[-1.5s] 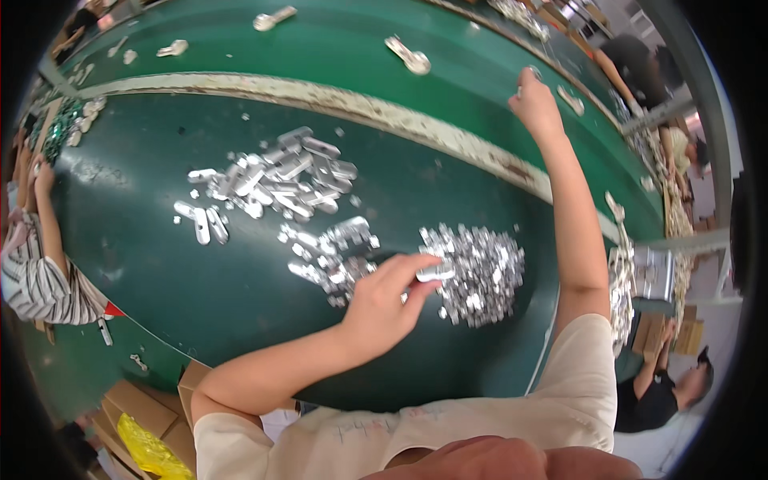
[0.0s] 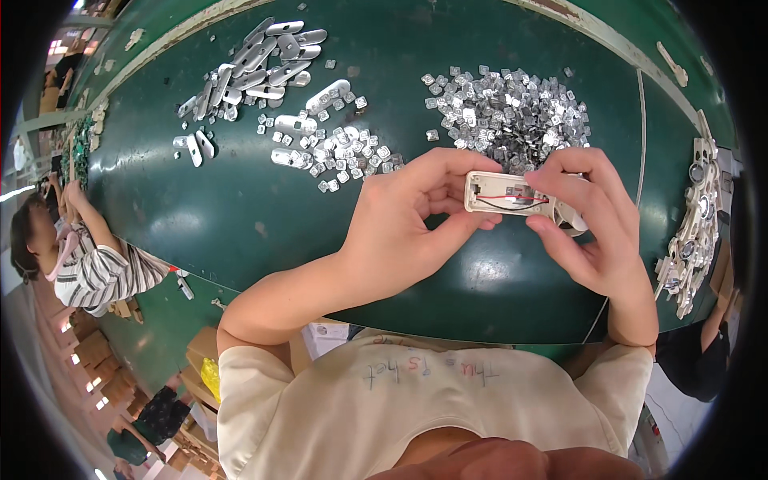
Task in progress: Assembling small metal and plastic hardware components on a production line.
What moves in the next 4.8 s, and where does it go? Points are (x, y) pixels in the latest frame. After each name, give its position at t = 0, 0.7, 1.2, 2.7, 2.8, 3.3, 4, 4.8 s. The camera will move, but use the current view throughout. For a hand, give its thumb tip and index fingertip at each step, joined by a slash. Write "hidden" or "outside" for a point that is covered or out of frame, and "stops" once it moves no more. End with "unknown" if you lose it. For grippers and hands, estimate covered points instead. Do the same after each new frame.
cream plastic housing: (523, 198) (516, 201) (518, 220) (628, 14) stops
oblong silver cover plate: (328, 96) (328, 96) (328, 96) (495, 139) (497, 143) (479, 140) (475, 171) (481, 147)
left hand: (481, 213)/(491, 163) (474, 197)/(479, 165) (459, 201)/(471, 186) (486, 166)/(493, 128) (488, 168)/(497, 133) (482, 173)/(482, 115) (489, 189)/(478, 113) (467, 167)/(474, 128)
right hand: (536, 216)/(538, 177) (519, 229)/(531, 172) (518, 223)/(533, 201) (546, 166)/(552, 152) (547, 165)/(553, 149) (533, 155)/(530, 132) (519, 189)/(513, 164) outside

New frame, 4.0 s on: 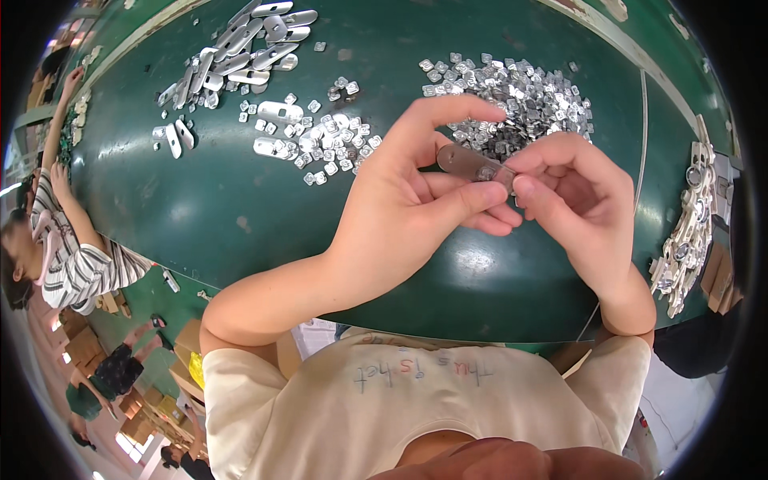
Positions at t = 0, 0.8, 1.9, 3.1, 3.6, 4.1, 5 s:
oblong silver cover plate: (475, 167) (482, 142) (511, 178) hidden hidden hidden hidden
cream plastic housing: hidden outside (516, 178) hidden outside stops
oblong silver cover plate: hidden hidden hidden hidden hidden (366, 55) (502, 174)
left hand: (491, 189)/(482, 105) (467, 163)/(476, 121) (483, 194)/(497, 144) (274, 95)/(274, 82) (287, 90)/(276, 84) (356, 68)/(354, 51) (489, 200)/(493, 148)
right hand: (522, 189)/(518, 162) outside (530, 208)/(535, 166) outside (372, 91)/(374, 74) (422, 104)/(430, 93) (552, 209)/(553, 187)

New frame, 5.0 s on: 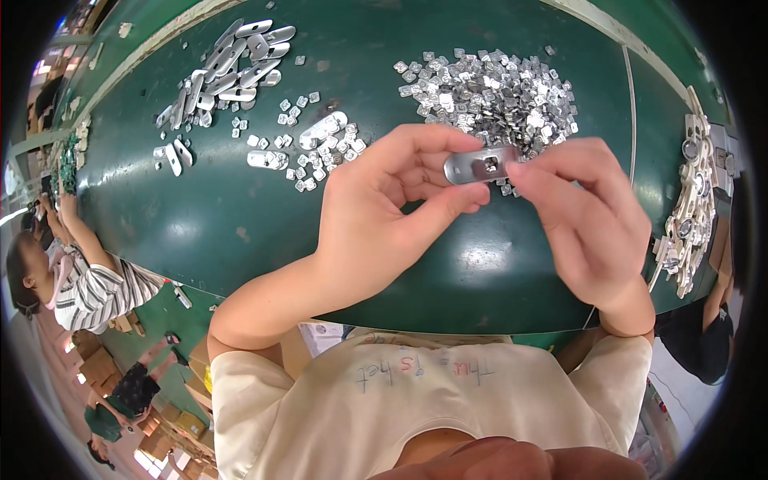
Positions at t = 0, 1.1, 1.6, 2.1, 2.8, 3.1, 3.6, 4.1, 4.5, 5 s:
oblong silver cover plate: (480, 164) (477, 197) (501, 191) (476, 198) (496, 202) hidden hidden hidden hidden hidden
cream plastic housing: hidden (696, 134) (642, 157) (530, 209) (511, 210) (522, 211) outside hidden hidden hidden
oblong silver cover plate: (323, 130) (323, 130) (323, 130) (323, 130) (323, 130) (323, 130) (369, 131) (410, 134) (413, 131) (417, 127)
left hand: (471, 191)/(470, 140) (472, 217)/(470, 179) (480, 212)/(490, 167) (469, 219)/(488, 173) (478, 211)/(483, 178) (469, 198)/(469, 168) (335, 104)/(321, 87) (386, 133)/(384, 124) (393, 124)/(399, 107) (402, 137)/(412, 118)
right hand: (535, 194)/(530, 171) (684, 136)/(692, 137) (652, 177)/(635, 130) (536, 237)/(549, 188) (518, 234)/(527, 191) (513, 229)/(533, 196) outside (485, 121)/(483, 109) (465, 187)/(465, 178) (497, 159)/(500, 150)

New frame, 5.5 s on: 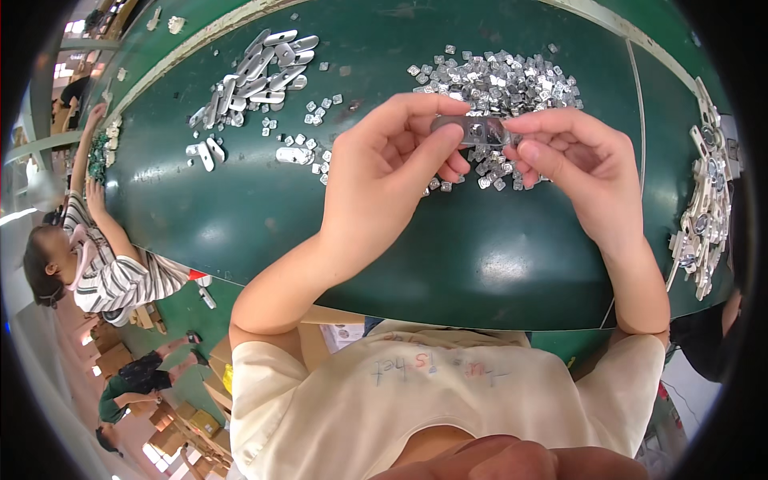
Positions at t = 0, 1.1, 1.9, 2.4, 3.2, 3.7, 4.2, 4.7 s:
oblong silver cover plate: (470, 131) (487, 156) (474, 152) (439, 124) (449, 128) (452, 139) (550, 181) (556, 168)
cream plastic housing: hidden hidden hidden hidden outside outside (571, 179) (571, 157)
left hand: (457, 139)/(463, 111) (474, 174)/(479, 136) (468, 170)/(470, 131) (443, 139)/(441, 107) (437, 143)/(439, 102) (446, 161)/(447, 111) (511, 202)/(530, 140) (528, 186)/(533, 122)
right hand: (526, 149)/(508, 125) (519, 179)/(516, 156) (506, 158)/(494, 123) unknown

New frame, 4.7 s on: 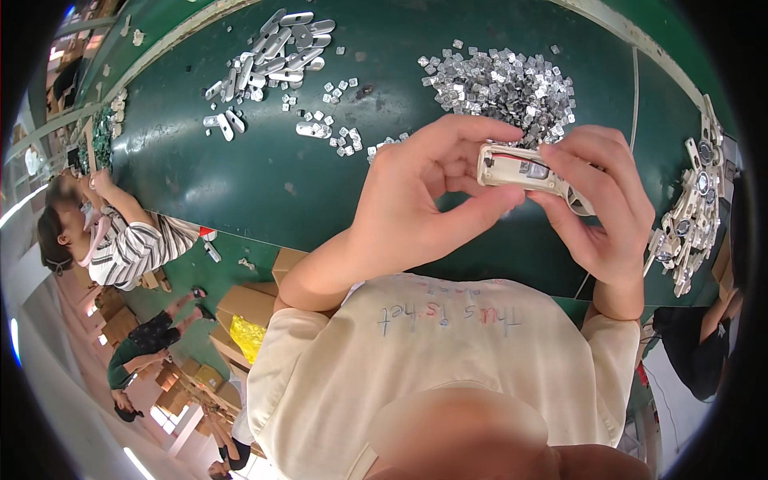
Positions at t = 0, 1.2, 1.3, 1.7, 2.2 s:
cream plastic housing: (533, 174) outside outside hidden hidden
oblong silver cover plate: (313, 130) (344, 128) (369, 125) (396, 112) (339, 74)
left hand: (503, 183)/(515, 134) (342, 140)/(334, 120) (365, 136)/(356, 117) (388, 123)/(385, 107) (326, 84)/(331, 67)
right hand: (540, 194)/(552, 154) outside outside (471, 127)/(465, 108) (362, 190)/(337, 165)

